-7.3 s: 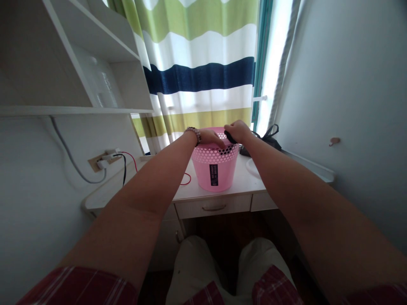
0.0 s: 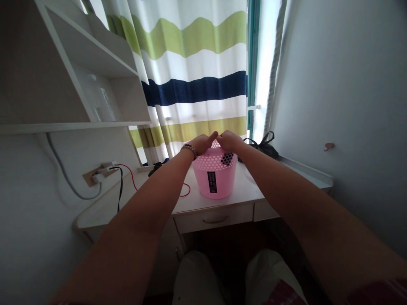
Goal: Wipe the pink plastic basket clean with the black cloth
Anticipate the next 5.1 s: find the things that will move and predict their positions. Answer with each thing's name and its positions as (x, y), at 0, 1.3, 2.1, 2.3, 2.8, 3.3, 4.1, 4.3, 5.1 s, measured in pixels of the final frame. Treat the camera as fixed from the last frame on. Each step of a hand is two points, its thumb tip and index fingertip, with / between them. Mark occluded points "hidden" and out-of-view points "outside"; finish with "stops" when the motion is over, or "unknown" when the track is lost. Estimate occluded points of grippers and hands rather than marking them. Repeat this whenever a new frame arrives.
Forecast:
black cloth: (227, 158) (227, 160) (227, 148) (227, 148) (229, 159) (226, 158) (233, 160) (233, 160) (230, 160)
left hand: (218, 133)/(208, 149) (209, 148)/(207, 153) (211, 157)/(207, 149) (211, 157)/(208, 149) (211, 158)/(208, 149) (211, 157)/(207, 149) (219, 157)/(208, 155) (221, 158)/(209, 155) (223, 160)/(215, 156)
right hand: (216, 136)/(222, 141) (222, 138)/(224, 144) (224, 145)/(224, 146) (224, 145)/(225, 148) (221, 139)/(225, 146) (224, 135)/(225, 145) (227, 135)/(231, 141) unknown

